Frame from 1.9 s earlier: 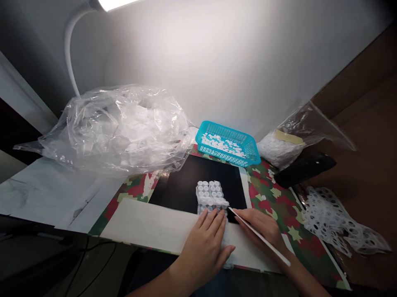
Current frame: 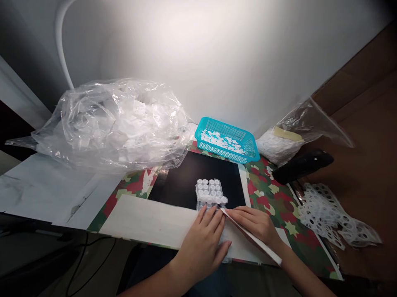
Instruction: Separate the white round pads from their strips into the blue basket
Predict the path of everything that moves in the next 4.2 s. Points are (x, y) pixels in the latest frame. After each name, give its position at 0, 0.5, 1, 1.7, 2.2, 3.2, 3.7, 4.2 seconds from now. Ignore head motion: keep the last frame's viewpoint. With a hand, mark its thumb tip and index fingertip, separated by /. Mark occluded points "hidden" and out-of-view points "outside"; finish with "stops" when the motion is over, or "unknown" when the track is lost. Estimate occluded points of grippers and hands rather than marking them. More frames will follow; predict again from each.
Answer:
flat white cutting tool: (251, 236) (247, 227) (247, 226) (244, 228) (238, 233) (237, 226) (229, 228) (244, 225)
left hand: (231, 244)/(229, 217) (232, 244)/(230, 216) (220, 248)/(224, 222) (219, 248)/(221, 219) (221, 249)/(219, 218) (219, 248)/(217, 218) (221, 248)/(218, 218) (224, 243)/(219, 211)
right hand: (238, 221)/(226, 212) (233, 211)/(224, 205) (230, 211)/(222, 205) (227, 217)/(218, 212) (224, 215)/(215, 209) (220, 215)/(212, 209) (218, 212)/(208, 205) (225, 211)/(217, 205)

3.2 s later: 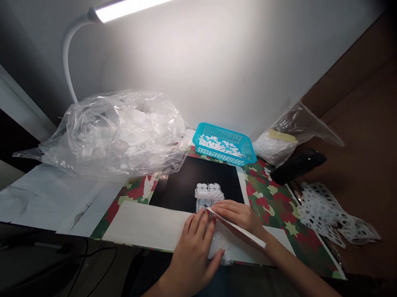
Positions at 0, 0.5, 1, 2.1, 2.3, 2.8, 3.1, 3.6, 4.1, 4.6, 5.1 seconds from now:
flat white cutting tool: (236, 227) (229, 230) (243, 226) (235, 233) (234, 234) (233, 228) (245, 229) (235, 223) (233, 223) (235, 227) (232, 228)
left hand: (221, 251)/(218, 220) (222, 251)/(219, 221) (225, 245)/(219, 213) (216, 241)/(211, 216) stops

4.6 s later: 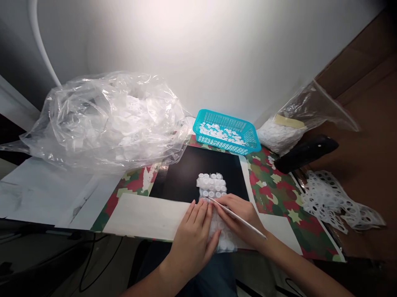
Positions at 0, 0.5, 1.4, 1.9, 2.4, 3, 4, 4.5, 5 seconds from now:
flat white cutting tool: (238, 218) (236, 218) (248, 223) (240, 223) (256, 216) (250, 229) (263, 226) (256, 225) (253, 213)
left hand: (220, 231)/(216, 207) (220, 231)/(215, 206) (227, 233)/(217, 204) (226, 230)/(218, 205) (229, 233)/(222, 203) (231, 230)/(223, 203) (239, 233)/(226, 202) (238, 233)/(226, 203) (225, 229)/(218, 202)
right hand: (219, 207)/(211, 204) (221, 206)/(212, 199) (231, 212)/(221, 205) (226, 207)/(217, 202) (234, 207)/(227, 202) (236, 211)/(226, 205) (245, 214)/(234, 206) (241, 208)/(231, 202) (237, 200)/(230, 193)

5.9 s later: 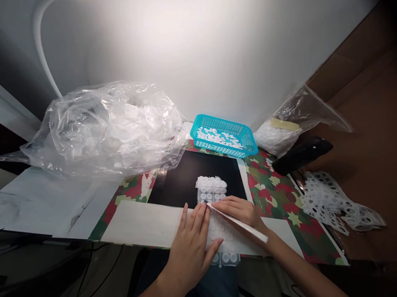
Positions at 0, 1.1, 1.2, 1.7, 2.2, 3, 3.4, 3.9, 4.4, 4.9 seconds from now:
flat white cutting tool: (238, 222) (246, 222) (245, 223) (234, 218) (259, 223) (243, 219) (260, 215) (260, 222) (252, 215) (259, 220)
left hand: (221, 239)/(213, 210) (227, 237)/(215, 207) (226, 237)/(215, 207) (226, 236)/(215, 207) (233, 236)/(220, 205) (230, 230)/(220, 205) (235, 235)/(221, 205) (236, 232)/(224, 203) (235, 235)/(224, 204) (229, 238)/(222, 207)
right hand: (224, 214)/(212, 206) (229, 213)/(219, 206) (229, 213)/(219, 206) (224, 205)/(213, 198) (237, 212)/(227, 206) (231, 206)/(221, 200) (238, 208)/(230, 202) (243, 213)/(232, 207) (237, 203)/(228, 196) (238, 208)/(231, 201)

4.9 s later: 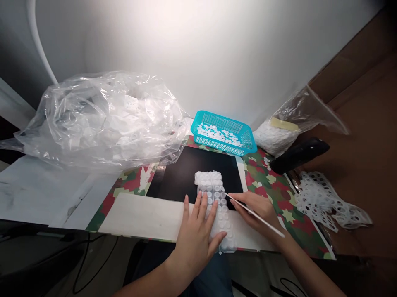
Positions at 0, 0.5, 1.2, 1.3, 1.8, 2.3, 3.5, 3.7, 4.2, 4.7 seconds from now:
flat white cutting tool: (256, 215) (238, 218) (238, 216) (247, 218) (244, 221) (238, 216) (245, 216) (263, 213) (260, 220) (254, 220)
left hand: (226, 232)/(219, 202) (224, 241)/(217, 209) (223, 240)/(216, 209) (223, 240)/(216, 208) (222, 240)/(218, 209) (224, 239)/(218, 209) (236, 232)/(222, 205) (240, 234)/(223, 204) (240, 232)/(226, 202) (237, 231)/(226, 202)
right hand: (235, 203)/(229, 197) (224, 211)/(213, 203) (222, 206)/(213, 200) (226, 208)/(217, 203) (229, 211)/(218, 203) (225, 203)/(215, 197) (233, 203)/(223, 197) (240, 206)/(232, 200) (242, 210)/(233, 205) (241, 206)/(230, 198)

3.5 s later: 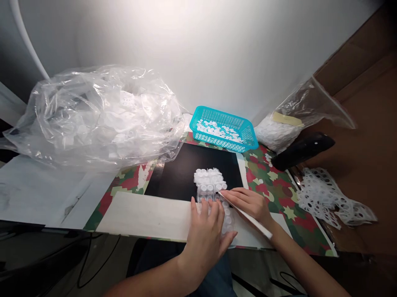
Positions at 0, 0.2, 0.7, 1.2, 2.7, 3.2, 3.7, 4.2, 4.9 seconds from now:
flat white cutting tool: (245, 214) (263, 211) (260, 219) (254, 218) (259, 227) (266, 226) (253, 227) (248, 218) (249, 217)
left hand: (236, 230)/(222, 203) (239, 232)/(222, 202) (239, 230)/(226, 199) (237, 229)/(226, 200) (237, 240)/(232, 208) (236, 241)/(232, 208) (236, 240)/(230, 211) (236, 241)/(231, 209) (222, 237)/(216, 204)
right hand: (232, 201)/(222, 195) (240, 204)/(232, 198) (242, 208)/(233, 203) (241, 204)/(230, 196) (245, 213)/(234, 203) (244, 212)/(235, 204) (239, 216)/(228, 205) (236, 205)/(226, 198) (234, 206)/(224, 199)

